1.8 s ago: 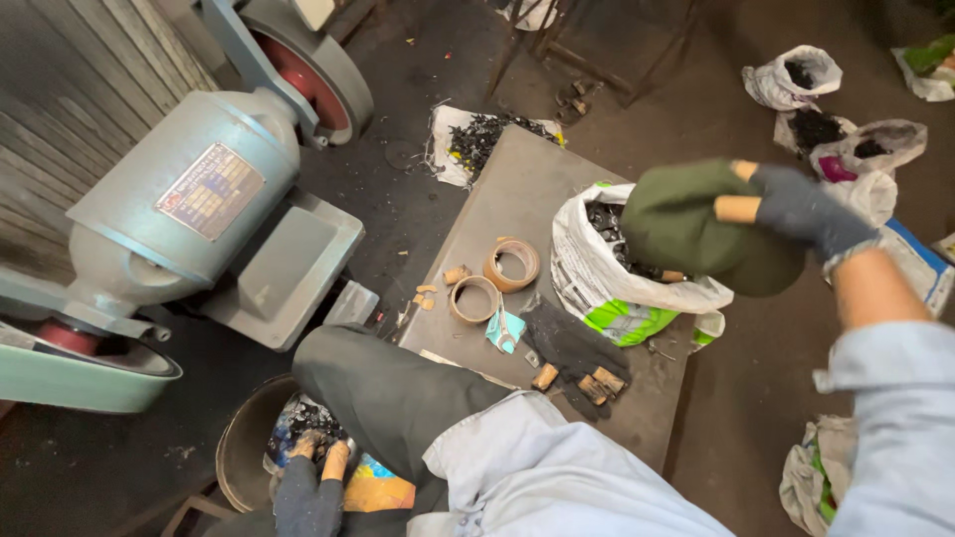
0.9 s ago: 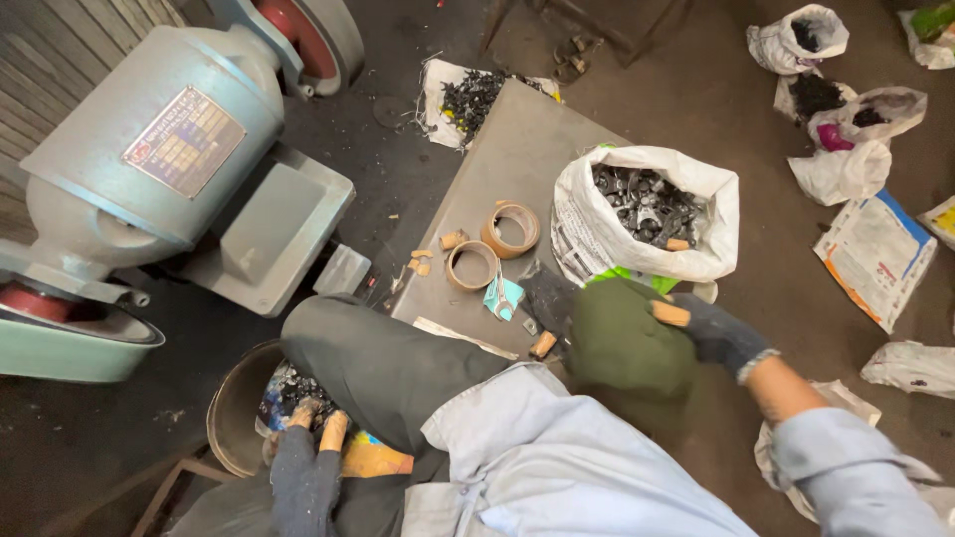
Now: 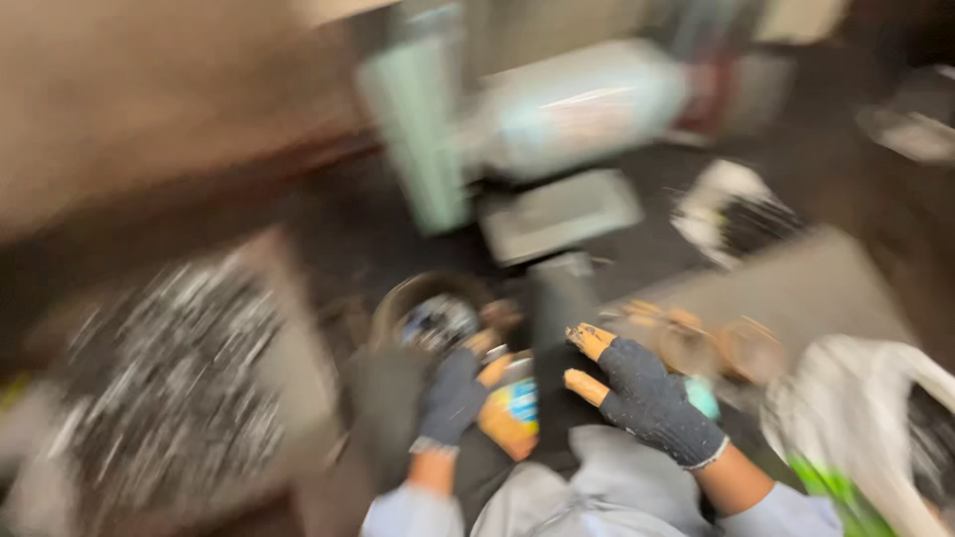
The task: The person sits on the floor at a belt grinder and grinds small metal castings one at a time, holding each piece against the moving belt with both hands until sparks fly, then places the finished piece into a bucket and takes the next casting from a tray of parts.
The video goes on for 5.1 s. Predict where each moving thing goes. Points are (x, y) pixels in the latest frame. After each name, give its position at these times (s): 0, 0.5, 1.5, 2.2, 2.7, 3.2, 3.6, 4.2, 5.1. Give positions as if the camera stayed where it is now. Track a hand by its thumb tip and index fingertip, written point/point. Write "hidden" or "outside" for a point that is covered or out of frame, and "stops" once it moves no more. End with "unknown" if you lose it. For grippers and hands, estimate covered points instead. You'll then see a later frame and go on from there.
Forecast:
small forked metal casting: hidden hidden hidden hidden hidden (417, 344) (479, 321) (463, 304) (449, 248)
left hand: (496, 366)/(483, 342) (282, 343)/(264, 330) (317, 403)/(298, 393) (323, 408)/(309, 402) (226, 379)/(198, 353) (412, 351)/(378, 325) (494, 336)/(472, 325) (471, 319)/(458, 316) (451, 254)/(455, 255)
right hand: (578, 375)/(579, 334) (436, 373)/(440, 353) (435, 387)/(430, 366) (438, 380)/(436, 367) (448, 371)/(444, 347) (436, 342)/(416, 328) (481, 306)/(470, 313) (474, 301)/(464, 295) (458, 242)/(447, 249)

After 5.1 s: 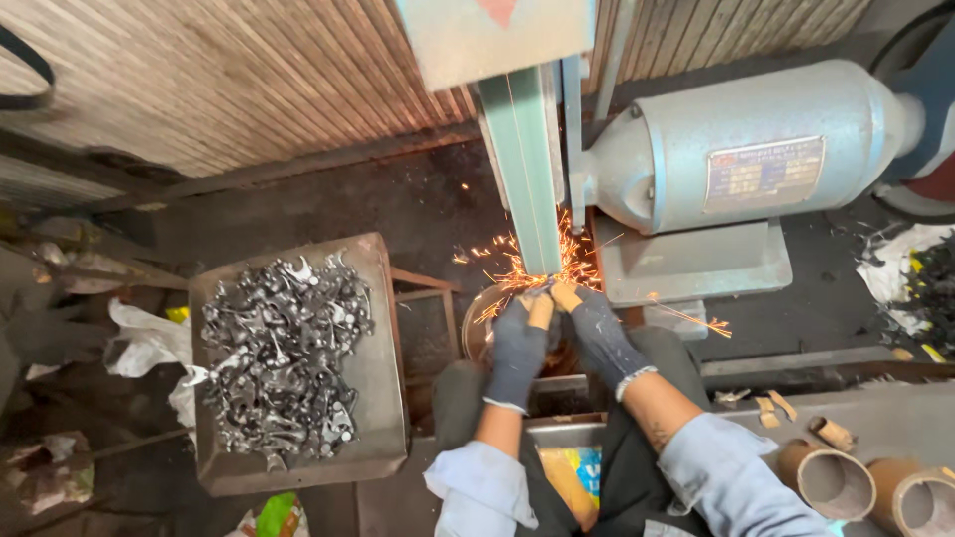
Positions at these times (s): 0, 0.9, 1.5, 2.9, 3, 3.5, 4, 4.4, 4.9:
small forked metal casting: (546, 285) (573, 308) (564, 276) (558, 279) (561, 279) (580, 276) (574, 328) (561, 292) (571, 337)
left hand: (546, 294)/(552, 292) (582, 325)/(571, 304) (561, 301)/(564, 283) (553, 286)/(555, 284) (558, 285)/(560, 284) (582, 282)/(581, 281) (577, 353)/(572, 310) (556, 281)/(575, 285) (583, 375)/(559, 335)
right hand: (557, 281)/(544, 284) (584, 306)/(592, 275) (560, 281)/(570, 286) (566, 280)/(558, 292) (570, 279)/(562, 291) (592, 282)/(585, 297) (574, 347)/(578, 318) (549, 315)/(551, 303) (564, 362)/(560, 334)

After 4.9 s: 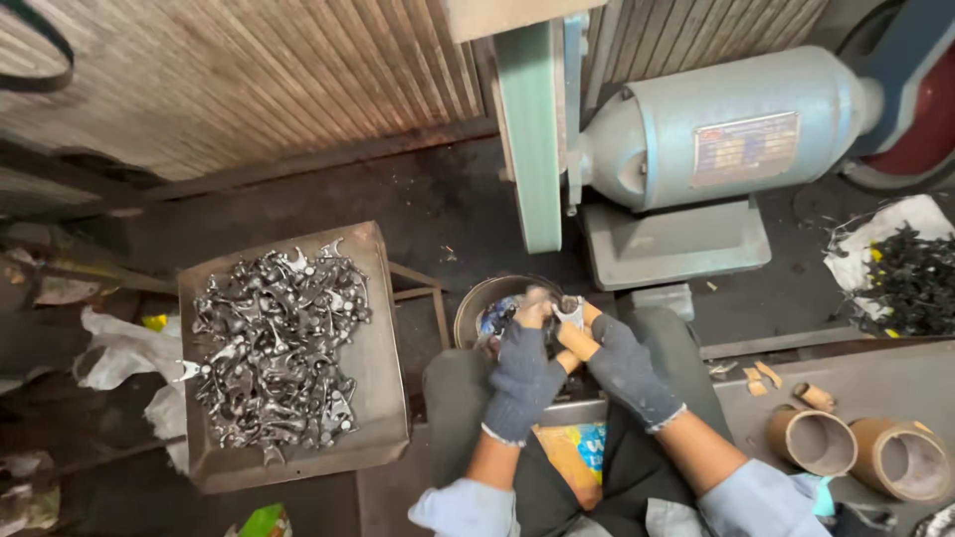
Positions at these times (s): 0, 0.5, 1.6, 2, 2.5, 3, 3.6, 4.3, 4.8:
small forked metal casting: (569, 312) (548, 264) (546, 266) (584, 258) hidden hidden hidden hidden hidden
small forked metal casting: hidden hidden hidden hidden hidden hidden (543, 273) (559, 261) (574, 279)
left hand: (581, 347)/(558, 309) (564, 280)/(572, 275) (564, 294)/(567, 291) (579, 281)/(584, 296) (508, 317)/(490, 300) (369, 373)/(350, 361) (541, 293)/(537, 305) (559, 274)/(564, 269) (580, 302)/(563, 275)
right hand: (563, 335)/(557, 312) (554, 294)/(554, 281) (546, 263)/(545, 284) (595, 267)/(583, 266) (584, 263)/(580, 257) (504, 383)/(500, 349) (552, 276)/(531, 283) (572, 264)/(566, 263) (586, 280)/(592, 248)

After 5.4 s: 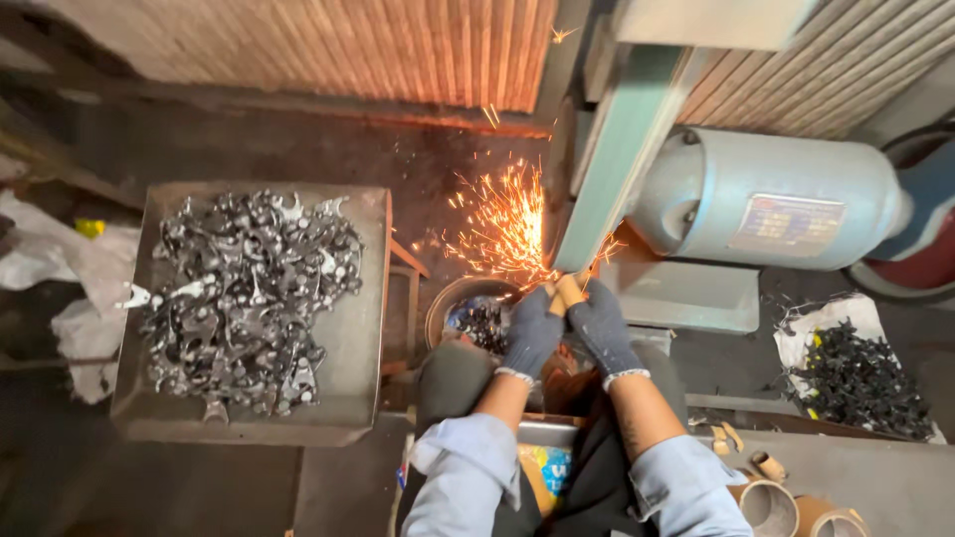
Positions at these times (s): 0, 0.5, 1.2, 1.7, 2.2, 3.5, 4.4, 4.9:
small forked metal casting: (564, 276) (562, 285) (549, 278) (562, 283) (584, 283) (577, 341) (571, 361) (576, 321)
left hand: (553, 305)/(556, 287) (563, 293)/(559, 283) (542, 290)/(543, 279) (558, 294)/(553, 295) (580, 296)/(576, 290) (573, 373)/(566, 321) (576, 409)/(564, 346) (583, 359)/(588, 334)
right hand: (564, 282)/(562, 289) (575, 289)/(557, 282) (558, 282)/(546, 289) (574, 284)/(558, 291) (597, 294)/(587, 290) (563, 361)/(557, 338) (578, 394)/(560, 387) (584, 374)/(570, 319)

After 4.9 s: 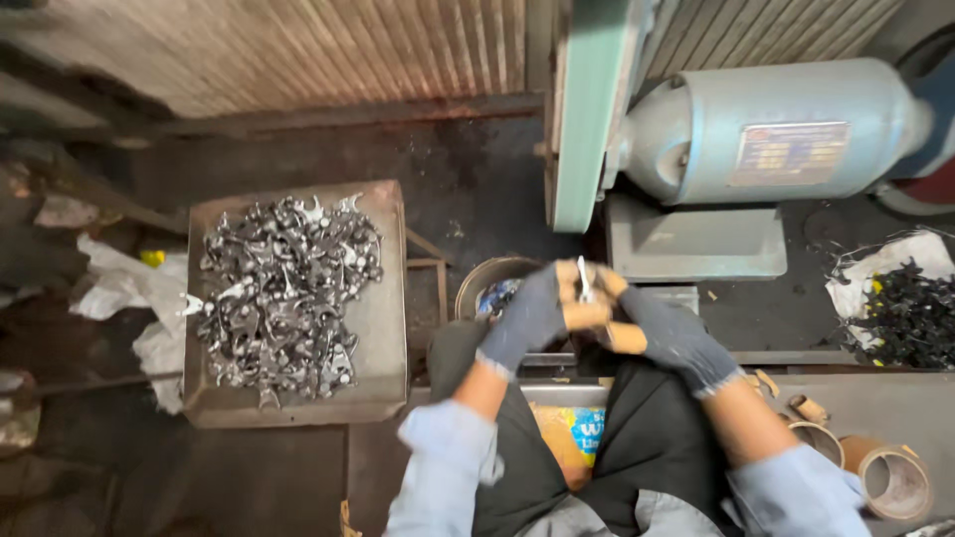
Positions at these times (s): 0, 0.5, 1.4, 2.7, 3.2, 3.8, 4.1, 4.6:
small forked metal casting: (585, 280) (574, 260) (597, 260) hidden hidden hidden hidden hidden
left hand: (595, 315)/(598, 292) (576, 275)/(583, 263) (593, 279)/(594, 293) (580, 354)/(559, 327) (584, 366)/(563, 330) (586, 339)/(573, 312) (434, 360)/(418, 346) (345, 359)/(340, 356)
right hand: (597, 329)/(580, 280) (563, 273)/(566, 276) (607, 256)/(592, 260) unknown

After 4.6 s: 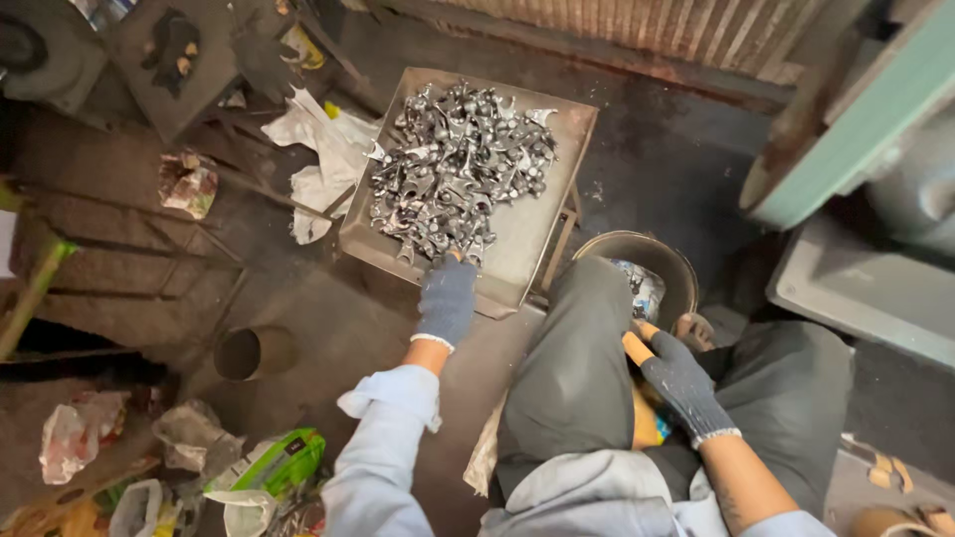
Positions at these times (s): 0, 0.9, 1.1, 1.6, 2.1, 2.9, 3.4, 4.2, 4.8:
small forked metal casting: hidden (745, 248) (740, 246) (758, 247) (749, 286) (748, 247) (737, 242) (773, 261) (758, 264)
left hand: (470, 270)/(466, 265) (731, 266)/(717, 272) (741, 250)/(737, 244) (747, 251)/(753, 251) (732, 303)/(719, 300) (735, 256)/(723, 247) (735, 249)/(746, 248) (772, 262)/(765, 261) (764, 288)/(775, 273)
right hand: (627, 340)/(628, 328) (757, 250)/(727, 256) (749, 246)/(725, 243) (767, 252)/(754, 250) (757, 291)/(783, 272) (770, 244)/(740, 235) (749, 242)/(732, 252) (791, 274)/(768, 269) (738, 286)/(746, 257)

